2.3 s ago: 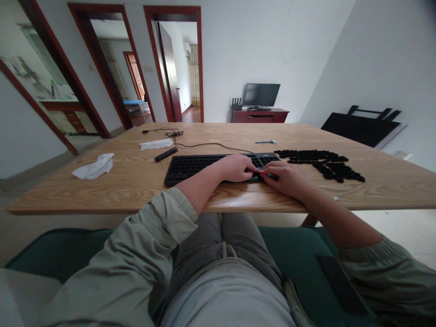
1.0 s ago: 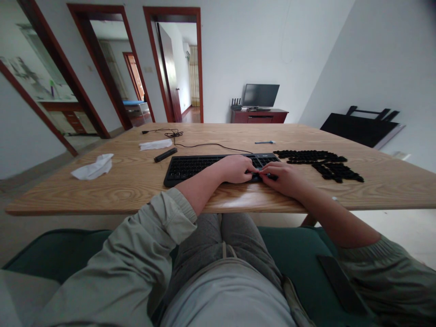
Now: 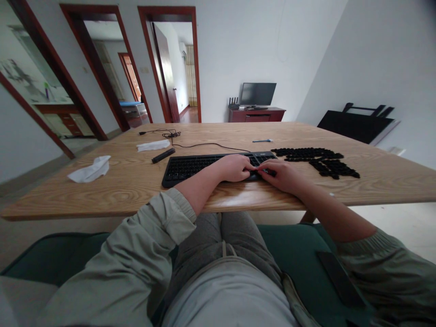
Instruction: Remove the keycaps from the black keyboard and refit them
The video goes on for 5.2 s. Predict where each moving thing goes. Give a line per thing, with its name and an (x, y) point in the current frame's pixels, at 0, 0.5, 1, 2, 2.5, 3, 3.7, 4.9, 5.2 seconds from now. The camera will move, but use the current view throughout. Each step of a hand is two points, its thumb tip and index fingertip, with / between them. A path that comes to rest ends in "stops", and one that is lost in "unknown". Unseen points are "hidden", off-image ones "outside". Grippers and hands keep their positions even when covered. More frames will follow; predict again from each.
left hand: (250, 173)/(258, 173) (250, 174)/(258, 174) (250, 173)/(256, 173) (219, 150)/(224, 147) (187, 145)/(191, 143) (191, 147)/(193, 146) stops
right hand: (261, 173)/(256, 172) (262, 174)/(257, 173) (261, 174)/(257, 175) (267, 170)/(263, 170) (266, 172)/(262, 172) (269, 175)/(261, 173) (272, 179)/(260, 172) unknown

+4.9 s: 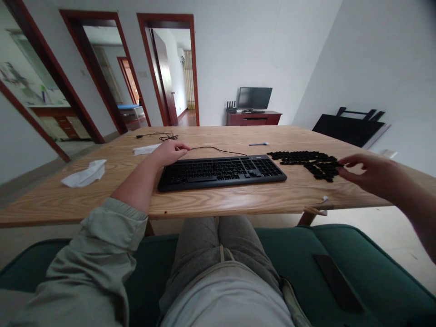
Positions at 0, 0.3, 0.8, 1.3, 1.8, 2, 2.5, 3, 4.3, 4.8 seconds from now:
wide black keycap: hidden (276, 165) (220, 162) (225, 165) (233, 155) (234, 158) (235, 176) (236, 176) (198, 151) (171, 171)
left hand: (188, 152)/(190, 152) (189, 153)/(191, 152) (222, 168)/(223, 162) (222, 171)/(221, 164) (210, 158)/(212, 153) (206, 158)/(209, 155) (222, 181)/(235, 178) (223, 182)/(236, 178) (194, 157)/(197, 153) (170, 172)/(172, 171)

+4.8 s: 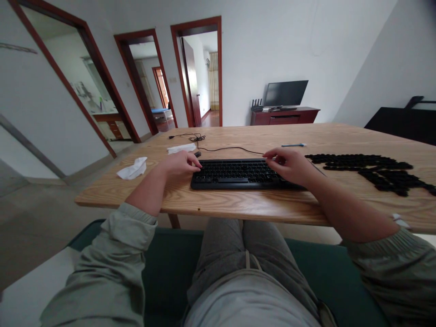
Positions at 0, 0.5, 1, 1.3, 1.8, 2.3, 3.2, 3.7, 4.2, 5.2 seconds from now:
wide black keycap: (200, 169) (201, 168) (226, 166) (276, 162) (337, 164) (354, 177) stops
small black keycap: hidden hidden hidden hidden hidden hidden (400, 193) (404, 194) (362, 187) (290, 176)
left hand: (201, 170)/(201, 169) (199, 171)/(201, 170) (225, 168)/(225, 164) (278, 172)/(271, 163) (265, 150)/(262, 143) (207, 146)/(205, 144) (207, 149)/(206, 146) (207, 150)/(206, 147) stops
right hand: (267, 162)/(264, 161) (266, 164)/(263, 163) (259, 171)/(252, 162) (281, 175)/(273, 168) (346, 169)/(336, 166) (352, 178)/(355, 177) (427, 201)/(431, 195) (400, 198)/(404, 198) unknown

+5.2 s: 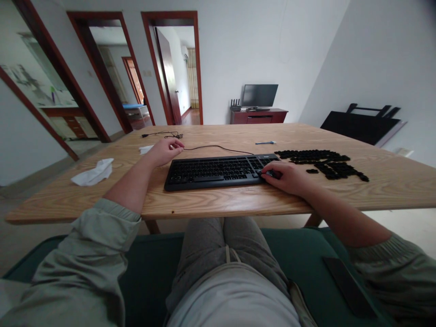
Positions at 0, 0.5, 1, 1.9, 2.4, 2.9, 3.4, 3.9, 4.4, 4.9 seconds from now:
left hand: (183, 151)/(183, 149) (183, 151)/(184, 150) (183, 151)/(184, 151) (184, 152)/(184, 151) (184, 152)/(184, 151) (186, 154)/(186, 154) (186, 152)/(186, 153) (196, 161)/(197, 161) (202, 160)/(204, 159) (219, 162)/(224, 162)
right hand: (265, 176)/(262, 175) (264, 177)/(261, 177) (266, 178)/(259, 176) (266, 177)/(261, 178) (266, 178)/(257, 177) (270, 182)/(257, 177) (271, 183)/(261, 178) (271, 182)/(262, 175) (275, 175)/(271, 175) (274, 175)/(269, 175)

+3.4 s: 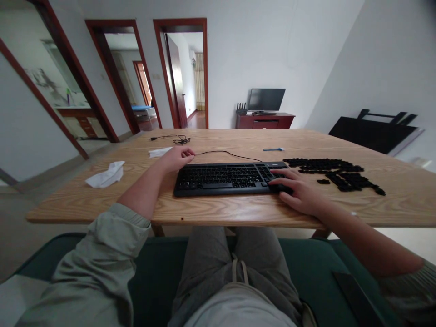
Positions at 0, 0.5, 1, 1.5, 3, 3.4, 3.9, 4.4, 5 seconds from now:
left hand: (194, 158)/(194, 158) (205, 168)/(205, 167) (211, 167)/(212, 165) (228, 169)/(232, 169) (195, 176)/(199, 167) (178, 144)/(176, 144) (180, 146)/(180, 146) stops
right hand: (280, 192)/(269, 186) (281, 191)/(271, 184) (285, 184)/(280, 184) (283, 184)/(279, 184) (205, 185)/(197, 180) (204, 190)/(196, 189) (202, 189)/(198, 190) (202, 189)/(197, 187) (201, 190)/(200, 189)

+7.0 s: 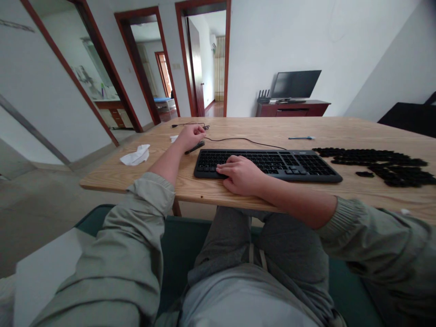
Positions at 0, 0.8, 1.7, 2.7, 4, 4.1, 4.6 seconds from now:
wide black keycap: (364, 174) (364, 174) (360, 173) (266, 157) (353, 169) stops
right hand: (225, 179)/(216, 173) (227, 180)/(216, 171) (361, 175)/(352, 171) (270, 162)/(259, 155) unknown

